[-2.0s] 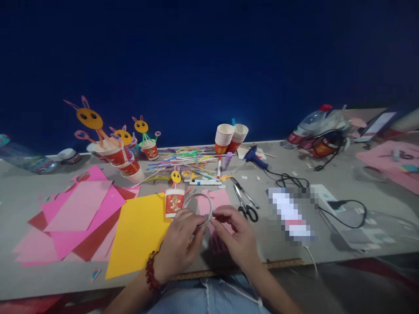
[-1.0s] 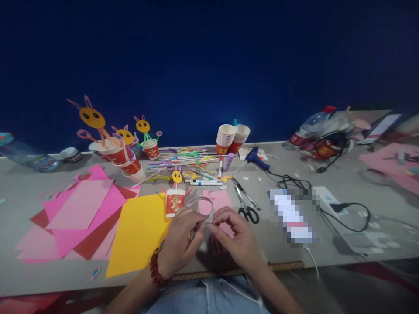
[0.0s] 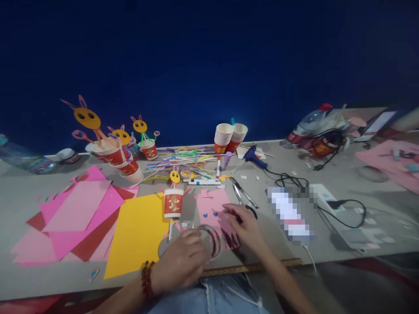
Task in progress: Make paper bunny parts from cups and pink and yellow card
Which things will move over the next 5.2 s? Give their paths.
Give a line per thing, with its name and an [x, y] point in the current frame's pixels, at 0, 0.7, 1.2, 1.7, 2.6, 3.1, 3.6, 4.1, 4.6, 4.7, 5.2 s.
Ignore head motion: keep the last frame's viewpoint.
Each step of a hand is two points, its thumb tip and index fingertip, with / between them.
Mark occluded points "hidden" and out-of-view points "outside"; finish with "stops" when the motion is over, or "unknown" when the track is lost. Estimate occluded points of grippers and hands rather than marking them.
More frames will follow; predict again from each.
small pink paper oval with blue heart: [215, 214] [217, 214] [215, 218] [211, 221] stops
left hand: [213, 262]/[222, 264] [216, 236]/[221, 239] [215, 227]/[220, 224] [215, 227]/[219, 226] [214, 221]/[215, 227] stops
right hand: [239, 216]/[234, 207] [232, 218]/[222, 199] [226, 218]/[227, 196] [220, 229]/[223, 200] [220, 220]/[223, 224] [223, 219]/[225, 223] [219, 220]/[223, 224] [221, 220]/[222, 225] [222, 220]/[223, 225] [220, 219]/[223, 226] [220, 221]/[223, 231]

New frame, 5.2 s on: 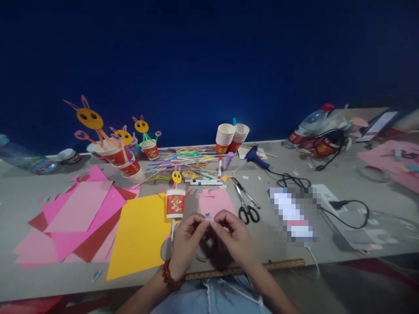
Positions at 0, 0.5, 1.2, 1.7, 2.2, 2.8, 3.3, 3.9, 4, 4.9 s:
roll of double-sided tape: [206, 245] [206, 245] [205, 234] [209, 228] [208, 225] [207, 225] [160, 202] [141, 207] stops
small pink paper oval with blue heart: [210, 221] [223, 213] [223, 211] [223, 211] [223, 211] [223, 211] [223, 211] hidden hidden hidden
left hand: [217, 222]/[217, 227] [218, 233]/[222, 230] [218, 247]/[217, 251] [222, 249]/[226, 238] [220, 241]/[227, 229] [216, 234]/[223, 236] [168, 216]/[173, 210] [173, 217]/[177, 209] [186, 223]/[192, 216] [211, 219]/[211, 220]
right hand: [222, 222]/[225, 231] [240, 216]/[237, 212] [235, 235]/[231, 230] [233, 232]/[232, 224] [229, 235]/[229, 238] [229, 235]/[230, 241] [243, 221]/[244, 223] [224, 216]/[213, 200] [226, 217]/[214, 200] [226, 220]/[226, 207]

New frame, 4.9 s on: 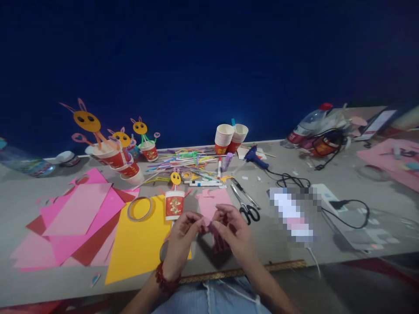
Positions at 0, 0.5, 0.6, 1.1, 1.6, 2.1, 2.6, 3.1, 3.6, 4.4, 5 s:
left hand: [211, 221]/[211, 222] [212, 222]/[212, 224] [213, 222]/[213, 225] [214, 222]/[214, 225] [216, 225]/[213, 226] [216, 226]/[213, 231] [217, 229]/[215, 231] [215, 229]/[214, 232] [212, 229]/[213, 234] stops
right hand: [226, 222]/[226, 209] [221, 224]/[222, 228] [221, 224]/[223, 228] [221, 223]/[223, 228] [221, 225]/[227, 220] [225, 227]/[223, 219] [225, 225]/[225, 221] [224, 224]/[225, 224] [223, 233]/[215, 230] [221, 232]/[215, 233] [225, 227]/[223, 232]

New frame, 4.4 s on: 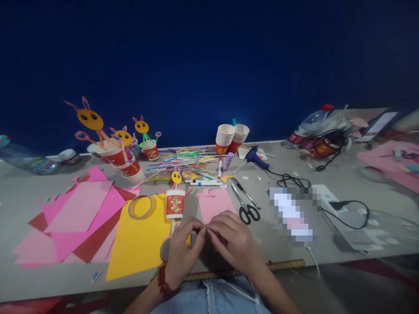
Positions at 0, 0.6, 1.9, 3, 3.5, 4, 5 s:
red paper cup with yellow bunny face: [175, 202] [175, 202] [175, 202] [174, 213] [189, 220] stops
small pink paper oval with blue heart: [206, 226] [208, 227] [204, 225] [212, 206] [221, 202] [220, 197] [217, 199]
left hand: [212, 230]/[214, 235] [213, 229]/[214, 234] [211, 224]/[208, 229] [183, 216]/[166, 197] [199, 230]/[184, 206] [199, 228]/[187, 206] [198, 227]/[187, 205]
right hand: [222, 230]/[216, 231] [226, 226]/[223, 230] [217, 224]/[220, 225] [226, 206]/[231, 212] [238, 201]/[243, 210] [235, 197]/[240, 206] [233, 197]/[235, 206]

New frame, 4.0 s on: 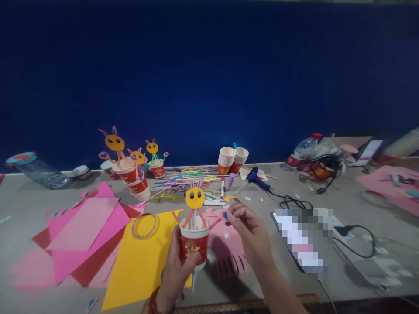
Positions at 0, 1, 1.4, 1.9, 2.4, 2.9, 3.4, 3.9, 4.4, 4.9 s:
small pink paper oval with blue heart: [225, 215] [222, 216] [222, 217] [223, 217] [225, 217] [223, 219] [226, 220] [225, 220] [221, 217] [213, 217]
right hand: [239, 215]/[244, 224] [237, 215]/[239, 224] [237, 215]/[239, 223] [232, 218]/[239, 223] [231, 218]/[234, 223] [232, 218]/[235, 225] [238, 216]/[237, 225] [232, 219]/[234, 226] [242, 218]/[239, 218] [243, 237]/[239, 236]

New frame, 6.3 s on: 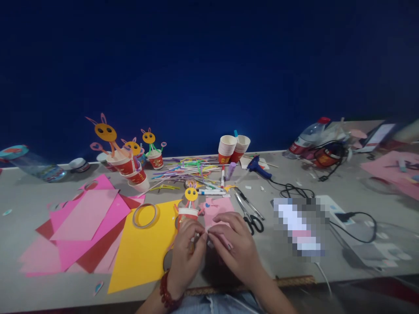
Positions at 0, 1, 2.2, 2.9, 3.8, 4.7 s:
small pink paper oval with blue heart: [208, 233] [209, 232] [207, 230] [208, 230] [188, 223] [204, 238]
left hand: [215, 233]/[216, 241] [215, 237]/[217, 244] [211, 233]/[209, 243] [210, 234]/[212, 241] [193, 225]/[194, 231] [213, 238]/[212, 243]
right hand: [225, 235]/[220, 235] [225, 234]/[222, 239] [242, 219]/[241, 223] [227, 232]/[228, 239] [269, 216]/[271, 235] [216, 233]/[216, 230]

